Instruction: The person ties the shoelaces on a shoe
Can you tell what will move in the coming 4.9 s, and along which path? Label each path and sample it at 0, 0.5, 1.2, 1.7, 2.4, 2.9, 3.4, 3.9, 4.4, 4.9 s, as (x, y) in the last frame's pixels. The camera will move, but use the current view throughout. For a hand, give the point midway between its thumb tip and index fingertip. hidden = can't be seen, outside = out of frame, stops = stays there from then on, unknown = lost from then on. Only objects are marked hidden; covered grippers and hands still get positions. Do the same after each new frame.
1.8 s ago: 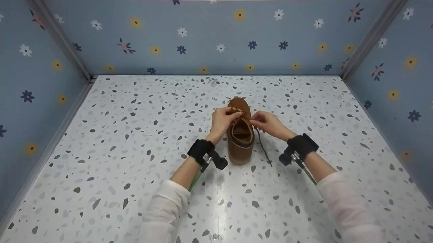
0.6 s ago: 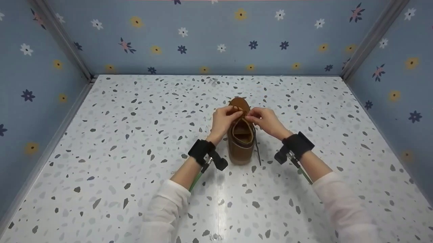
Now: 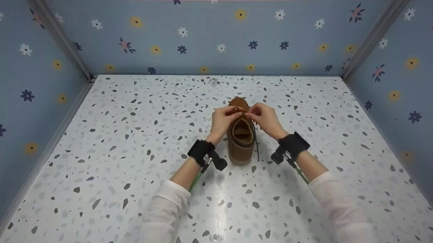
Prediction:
left hand: (236, 107) (235, 109) (235, 108) (235, 108) (234, 107) (232, 106) (229, 107) (227, 107) (226, 108) (224, 111)

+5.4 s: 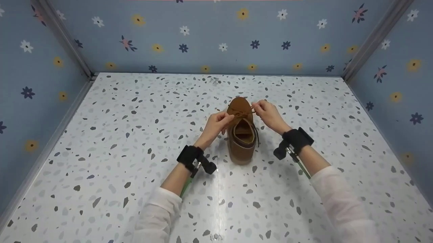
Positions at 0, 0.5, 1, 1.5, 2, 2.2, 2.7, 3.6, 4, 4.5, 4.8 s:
right hand: (249, 104) (251, 105) (252, 105) (253, 104) (255, 106) (255, 106) (256, 105) stops

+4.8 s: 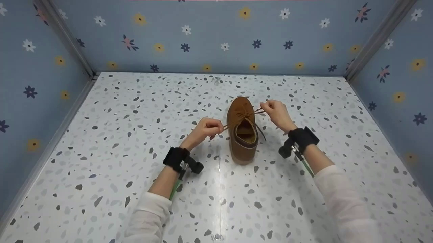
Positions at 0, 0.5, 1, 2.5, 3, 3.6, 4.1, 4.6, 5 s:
left hand: (216, 128) (215, 128) (214, 128) (211, 128) (210, 128) (209, 128) (210, 129) (214, 122) (220, 116)

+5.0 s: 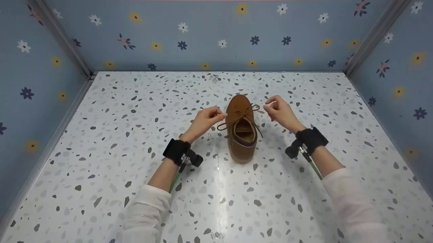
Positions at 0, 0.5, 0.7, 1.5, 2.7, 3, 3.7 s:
left hand: (218, 114) (239, 108) (241, 110) (242, 109) (238, 111) (235, 113) (224, 115)
right hand: (260, 103) (252, 111) (248, 104) (245, 110) (248, 115) (248, 116) (247, 113)

